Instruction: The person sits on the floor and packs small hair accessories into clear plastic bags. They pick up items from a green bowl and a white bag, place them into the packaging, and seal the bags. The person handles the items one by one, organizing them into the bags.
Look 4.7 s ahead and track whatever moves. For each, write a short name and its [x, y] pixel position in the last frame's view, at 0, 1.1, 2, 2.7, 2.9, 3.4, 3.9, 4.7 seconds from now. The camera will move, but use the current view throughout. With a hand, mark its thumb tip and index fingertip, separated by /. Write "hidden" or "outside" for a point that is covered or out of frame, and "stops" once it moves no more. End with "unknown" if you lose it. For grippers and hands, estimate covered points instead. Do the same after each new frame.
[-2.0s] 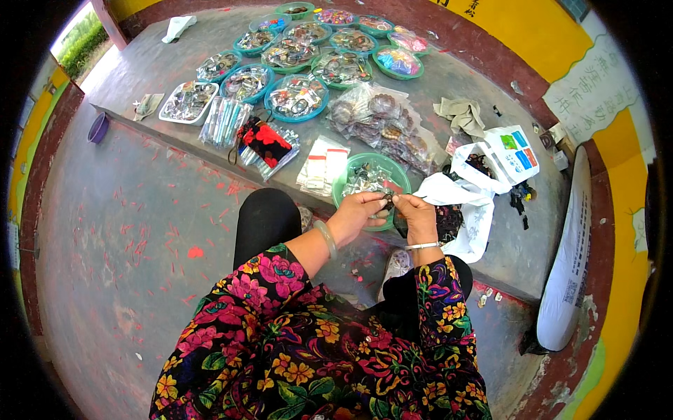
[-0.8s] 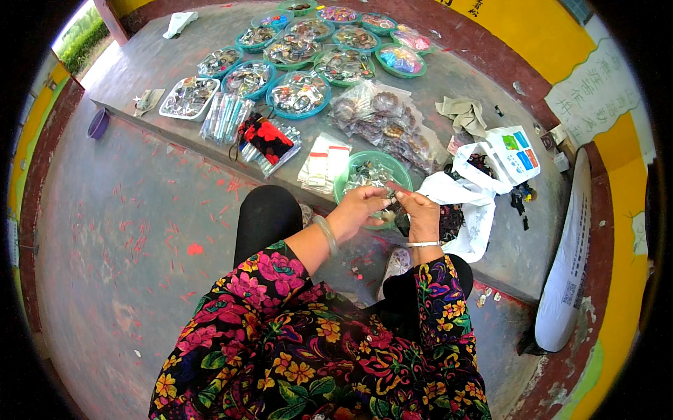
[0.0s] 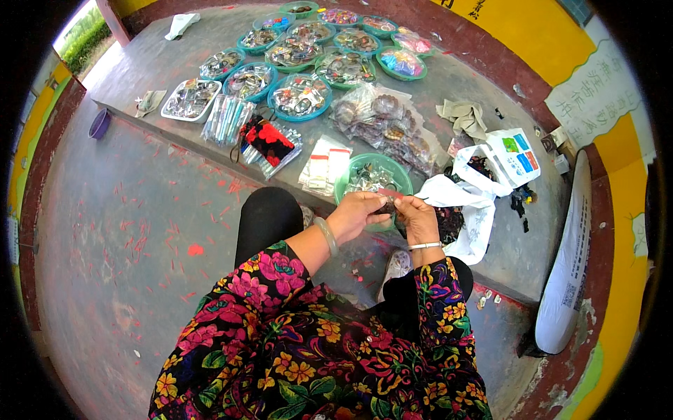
clear bag with dark trinket and beige ball: [390, 206] [373, 196] [387, 203] [391, 202] [391, 202] [384, 207] [384, 210] [384, 212]
red adhesive backing strip: [390, 194] [365, 173] [387, 194] [392, 191] [395, 192] hidden hidden hidden
left hand: [382, 198]/[390, 201] [364, 180]/[372, 176] [384, 199]/[390, 198] [381, 195]/[390, 195] [382, 195]/[390, 197] [383, 201]/[391, 203] [384, 209]/[391, 208] [384, 213]/[390, 207]
right hand: [397, 202]/[397, 200] [382, 213]/[383, 219] [394, 201]/[393, 198] [405, 196]/[401, 196] [405, 197]/[401, 196] [393, 203]/[392, 196] [391, 205]/[393, 200] [392, 208]/[394, 208]

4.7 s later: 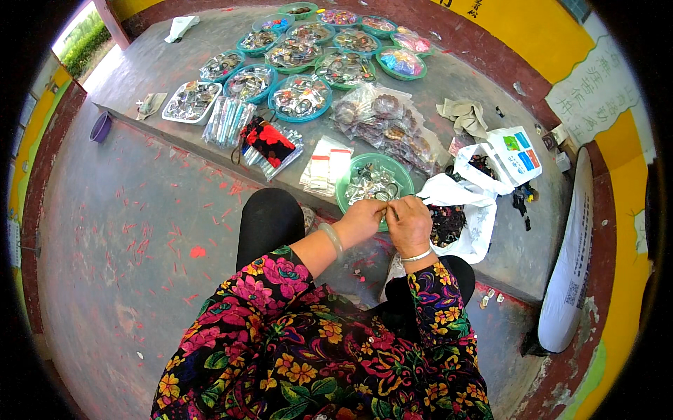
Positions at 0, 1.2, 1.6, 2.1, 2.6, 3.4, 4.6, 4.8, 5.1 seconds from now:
clear bag with dark trinket and beige ball: [385, 212] [383, 206] [366, 189] [362, 179] [366, 179] [367, 185] [393, 218] [391, 220] [388, 222]
left hand: [385, 213]/[391, 207] [381, 197]/[387, 201] [362, 179]/[369, 181] [357, 170]/[364, 172] [361, 168]/[368, 172] [363, 173]/[369, 176] [389, 210]/[393, 212] stops
right hand: [393, 208]/[395, 207] [417, 194]/[414, 193] [410, 201]/[407, 200] [364, 257]/[361, 254] [361, 250]/[357, 247] [369, 240]/[362, 229] [398, 215]/[398, 214] stops

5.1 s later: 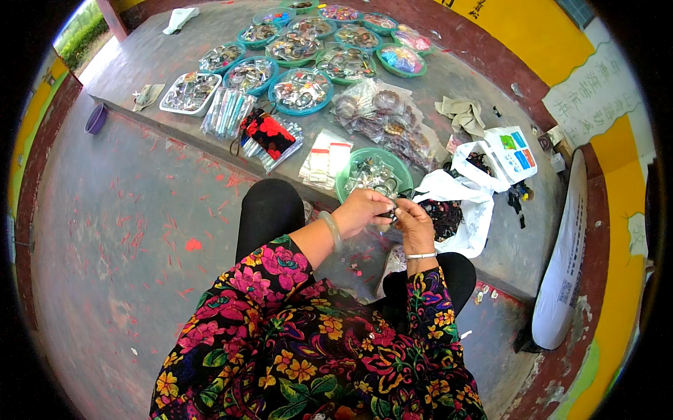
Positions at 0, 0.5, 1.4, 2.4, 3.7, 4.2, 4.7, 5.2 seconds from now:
clear bag with dark trinket and beige ball: [389, 215] [386, 218] [385, 220] [388, 211] [382, 198] stops
left hand: [389, 204]/[392, 206] [386, 203]/[390, 205] [387, 202]/[391, 205] [387, 194]/[393, 200] [379, 183]/[382, 189] [377, 182]/[380, 188] [372, 179]/[377, 186] [371, 179]/[376, 185]
right hand: [398, 209]/[398, 203] [398, 215]/[394, 206] [400, 216]/[393, 208] [403, 206]/[402, 208] [382, 213]/[377, 215] [380, 218]/[377, 221] [382, 212]/[378, 214] [385, 213]/[380, 214]

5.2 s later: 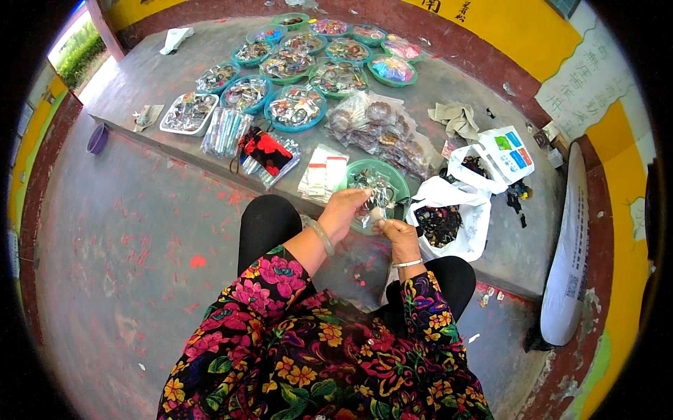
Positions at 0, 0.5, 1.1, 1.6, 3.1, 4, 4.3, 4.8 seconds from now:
clear bag with dark trinket and beige ball: [373, 208] [376, 211] [381, 222] [369, 218] hidden [356, 184] [356, 184] hidden
stack of clear bags with red strip: [314, 176] [314, 176] [314, 176] [314, 176] [314, 176] [315, 176] [309, 160] [333, 111]
left hand: [366, 189]/[370, 195] [373, 196]/[376, 200] [381, 209]/[383, 215] [367, 202]/[368, 208] [297, 171]/[300, 168] [316, 188]/[309, 185] [314, 169]/[309, 170] [329, 125]/[330, 118]
right hand: [381, 222]/[376, 224] [389, 215]/[387, 210] [397, 214]/[393, 214] [374, 232]/[372, 232] [420, 213]/[415, 213] [406, 221]/[403, 220] [405, 221]/[402, 220] [408, 213]/[405, 213]

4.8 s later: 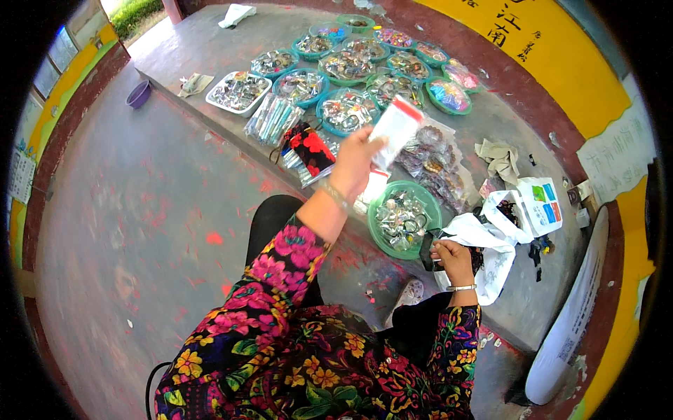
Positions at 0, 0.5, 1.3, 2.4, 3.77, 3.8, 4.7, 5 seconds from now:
stack of clear bags with red strip: [394, 131] [415, 257] [398, 246] [409, 266] [408, 269] [409, 269] [415, 263] [413, 261]
left hand: [387, 143]/[389, 136] [406, 256]/[411, 248] [406, 223]/[410, 221] [419, 261]/[422, 262] [419, 270]/[421, 269] [419, 272]/[421, 271] [420, 269]/[424, 269] [416, 257]/[420, 260]
right hand: [439, 246]/[435, 245] [435, 249]/[433, 245] [397, 262]/[392, 258] [426, 253]/[420, 253] [427, 255]/[421, 244] [427, 255]/[422, 243] [434, 251]/[426, 245] [430, 250]/[428, 248]

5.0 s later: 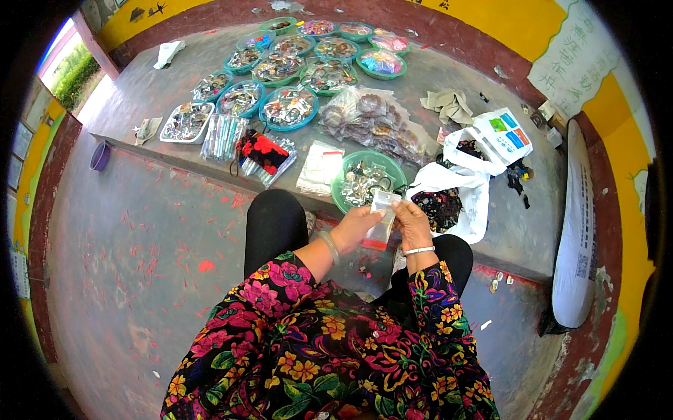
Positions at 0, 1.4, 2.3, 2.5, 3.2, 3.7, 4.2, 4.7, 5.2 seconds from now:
stack of clear bags with red strip: [381, 218] [377, 221] [376, 220] [376, 221] [376, 222] [349, 207] [350, 199] [349, 189] hidden
single clear bag with red strip: hidden hidden hidden hidden [404, 204] [403, 206] [397, 210] [396, 208] [372, 189]
left hand: [382, 213]/[389, 216] [382, 215]/[387, 216] [383, 215]/[388, 213] [385, 219]/[391, 213] [381, 223]/[385, 220] [349, 216]/[351, 207] [347, 206]/[344, 193] [358, 188]/[371, 192] [365, 195]/[368, 196]
right hand: [394, 203]/[393, 203] [394, 207]/[396, 207] [391, 210]/[392, 206] [394, 207]/[392, 206] [422, 198]/[417, 198] [428, 197]/[423, 200] [420, 199]/[414, 203] [415, 198]/[414, 200] [388, 209]/[386, 205]

